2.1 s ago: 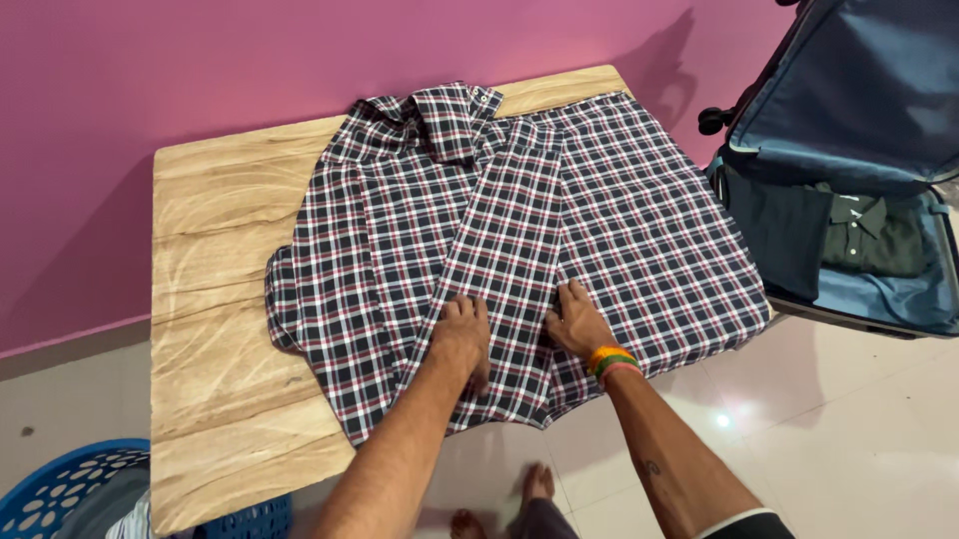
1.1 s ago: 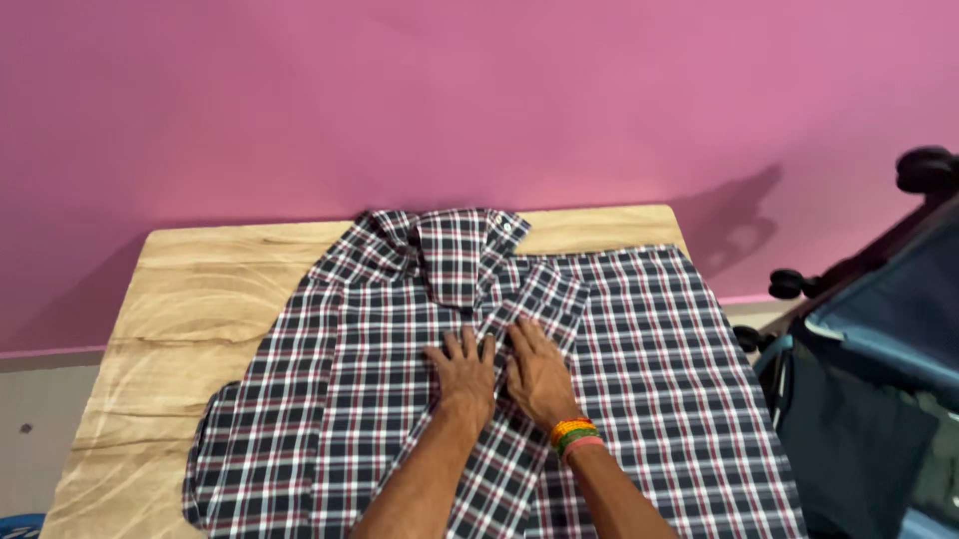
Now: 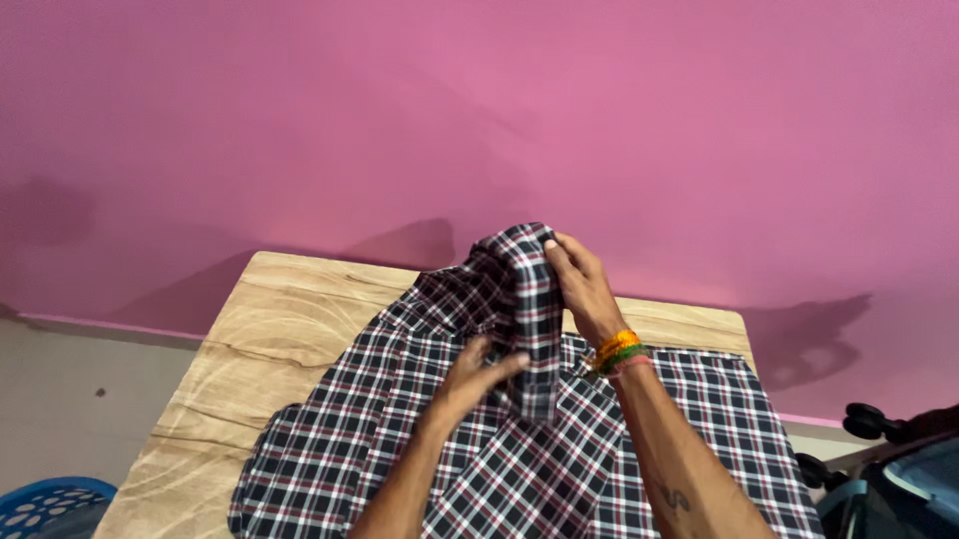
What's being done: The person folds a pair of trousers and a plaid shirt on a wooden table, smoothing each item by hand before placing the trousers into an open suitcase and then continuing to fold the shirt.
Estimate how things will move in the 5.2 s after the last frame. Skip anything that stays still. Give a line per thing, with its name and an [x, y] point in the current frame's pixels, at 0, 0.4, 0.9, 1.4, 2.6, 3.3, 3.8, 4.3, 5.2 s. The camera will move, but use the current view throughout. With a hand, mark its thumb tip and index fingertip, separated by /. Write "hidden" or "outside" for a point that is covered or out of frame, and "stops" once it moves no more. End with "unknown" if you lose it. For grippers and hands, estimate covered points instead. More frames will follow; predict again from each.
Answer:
plaid long-sleeved shirt: [517, 449] [507, 467] [504, 492] [514, 490] [508, 474] [508, 486] [515, 480] [511, 475] [487, 447]
left hand: [527, 367]/[478, 339] [507, 317]/[492, 308] [515, 342]/[525, 351] [500, 350]/[500, 352] outside [454, 439]/[425, 406] [418, 315]/[415, 329] [385, 316]/[365, 308] [428, 308]/[431, 292]
right hand: [550, 246]/[540, 239] [518, 297]/[523, 302] [559, 348]/[551, 326] [536, 391]/[533, 397] outside/[643, 538] [537, 461]/[553, 437] [527, 334]/[549, 311] [529, 330]/[542, 311] [432, 319]/[461, 290]

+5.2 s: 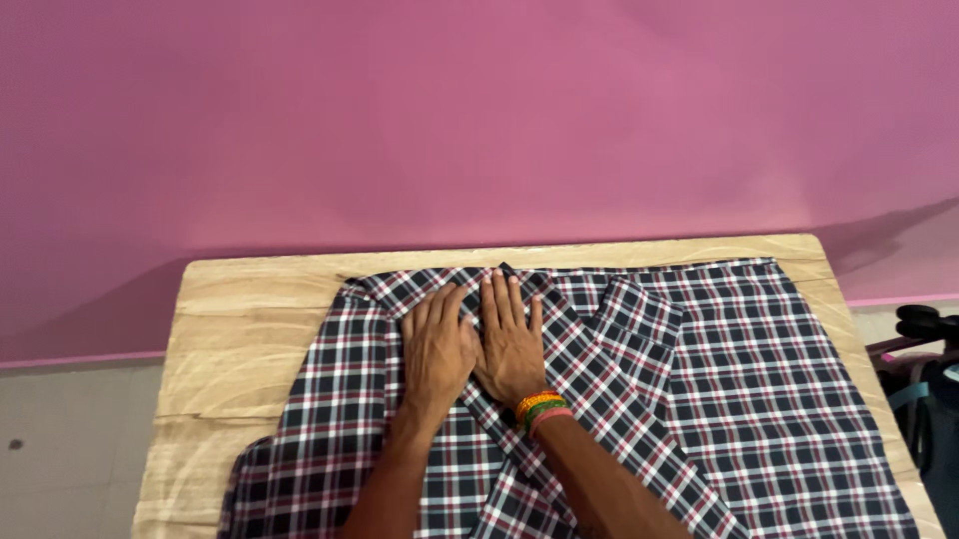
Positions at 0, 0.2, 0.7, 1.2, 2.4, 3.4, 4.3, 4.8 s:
plaid long-sleeved shirt: [547, 442] [547, 442] [547, 442] [547, 442] [547, 442] [547, 442] [543, 438] [576, 422]
left hand: [458, 313]/[454, 290] [467, 319]/[449, 291] [481, 320]/[459, 279] [483, 318]/[462, 276] [595, 517]/[590, 412] [555, 538]/[585, 493] outside outside
right hand: [465, 325]/[490, 278] [488, 319]/[508, 277] [523, 301]/[549, 268] [500, 331]/[512, 294] [608, 419]/[619, 378] outside/[633, 490] outside/[581, 518] outside

